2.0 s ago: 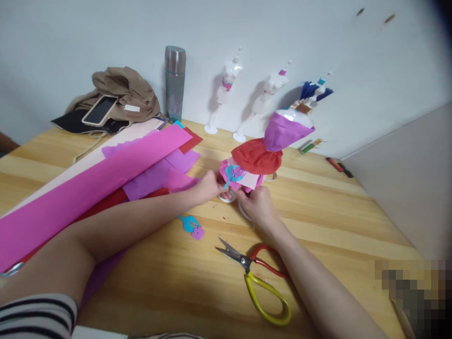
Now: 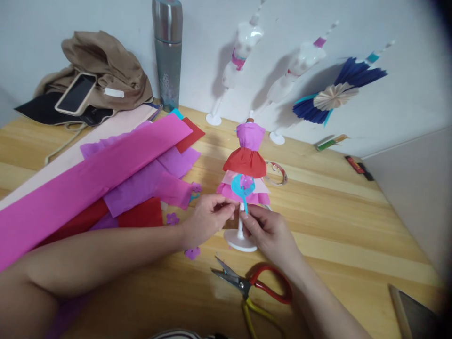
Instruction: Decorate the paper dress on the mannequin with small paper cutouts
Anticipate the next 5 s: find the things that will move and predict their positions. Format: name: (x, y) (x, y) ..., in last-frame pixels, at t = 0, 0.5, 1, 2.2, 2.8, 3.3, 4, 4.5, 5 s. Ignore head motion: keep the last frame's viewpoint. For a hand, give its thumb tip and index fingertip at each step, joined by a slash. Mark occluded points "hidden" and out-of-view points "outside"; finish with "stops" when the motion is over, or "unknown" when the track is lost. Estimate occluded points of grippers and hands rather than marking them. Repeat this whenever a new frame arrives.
mannequin in purple, red and pink paper dress: (245, 166) (245, 166) (270, 159) (229, 161) (234, 159) (238, 161) stops
scissors with red and yellow handles: (245, 286) (245, 286) (245, 286) (245, 286) (258, 294) (260, 277) (263, 244) stops
blue and purple paper flower cutout: (243, 186) (241, 185) (243, 182) (226, 182) (232, 181) (234, 184) stops
left hand: (234, 206)/(236, 215) (234, 203)/(233, 213) (237, 204)/(238, 209) (238, 198)/(234, 209) (238, 198)/(232, 207) (240, 200)/(232, 209) (233, 202)/(229, 215) stops
right hand: (238, 211)/(241, 228) (238, 210)/(244, 229) (245, 200)/(244, 213) (257, 247)/(254, 241) (275, 311)/(254, 278) unknown

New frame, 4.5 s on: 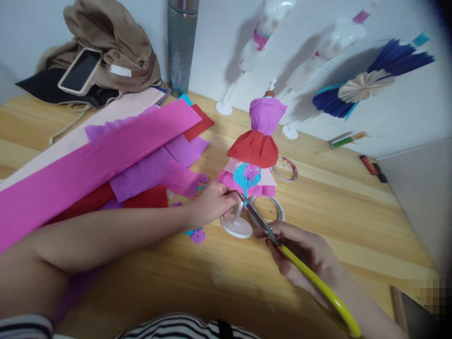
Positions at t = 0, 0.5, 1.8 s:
right hand: (267, 261)/(250, 239) (262, 256)/(252, 241) (264, 262)/(261, 250)

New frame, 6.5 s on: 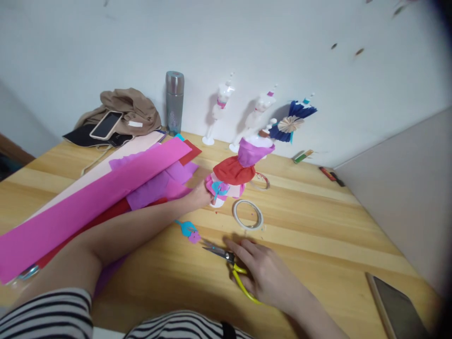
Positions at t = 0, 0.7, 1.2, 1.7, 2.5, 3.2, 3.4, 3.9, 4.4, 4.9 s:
right hand: (238, 265)/(224, 242) (260, 185)/(259, 160) (228, 177)/(228, 161) (226, 172)/(228, 165) (226, 171)/(229, 167) (225, 171)/(228, 164) (224, 172)/(227, 164) (225, 172)/(227, 165) (225, 173)/(227, 164) (257, 173)/(237, 156)

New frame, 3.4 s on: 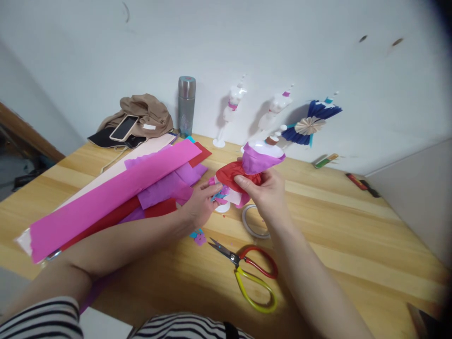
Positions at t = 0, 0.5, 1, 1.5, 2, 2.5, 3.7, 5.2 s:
white tape roll: (256, 221) (256, 221) (256, 221) (256, 221) (256, 221) (258, 219) (258, 217) (260, 203)
left hand: (226, 184)/(224, 182) (230, 185)/(227, 184) (233, 197)/(225, 198) (235, 207)/(224, 203) (240, 221)/(223, 225) (246, 231)/(239, 254) (254, 231)/(249, 234) (253, 227)/(249, 235)
right hand: (232, 174)/(236, 166) (233, 174)/(236, 167) (232, 175)/(235, 167) (265, 176)/(245, 159) (299, 197)/(286, 217) (266, 234)/(262, 238) (268, 230)/(261, 230) (270, 216)/(261, 216)

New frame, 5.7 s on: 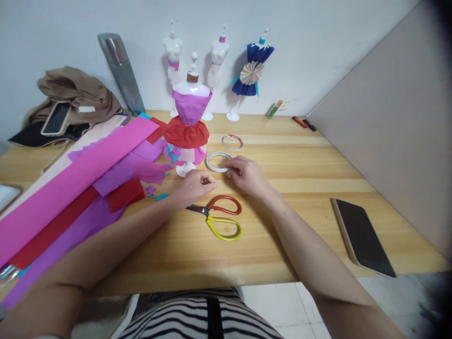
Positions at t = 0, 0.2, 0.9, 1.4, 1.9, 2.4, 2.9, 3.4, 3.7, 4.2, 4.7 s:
left hand: (215, 184)/(212, 190) (215, 183)/(209, 191) (221, 176)/(217, 181) (215, 171)/(226, 168) unknown
right hand: (231, 170)/(220, 168) (231, 170)/(221, 169) (231, 169)/(222, 169) (231, 169)/(221, 167) (231, 171)/(223, 160) (234, 176)/(224, 178) (232, 171)/(233, 174) (234, 170)/(236, 174) (241, 185)/(243, 185) (234, 185)/(236, 190) (212, 177)/(211, 180)

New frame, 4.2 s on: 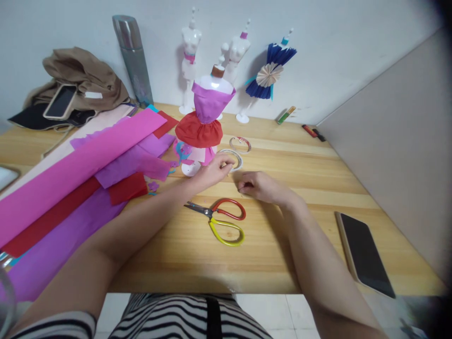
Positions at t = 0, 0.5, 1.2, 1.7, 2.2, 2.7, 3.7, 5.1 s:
left hand: (230, 165)/(234, 168) (228, 158)/(227, 163) (236, 165)/(228, 174) (231, 152)/(235, 171) (233, 148)/(241, 173) (245, 161)/(235, 175) (249, 176)/(235, 184) (289, 247)/(256, 234)
right hand: (239, 189)/(241, 193) (217, 178)/(215, 181) (235, 162)/(237, 173) (233, 167)/(231, 166) (239, 164)/(237, 165) (237, 167)/(243, 177) (258, 154)/(263, 163) (255, 163)/(255, 172)

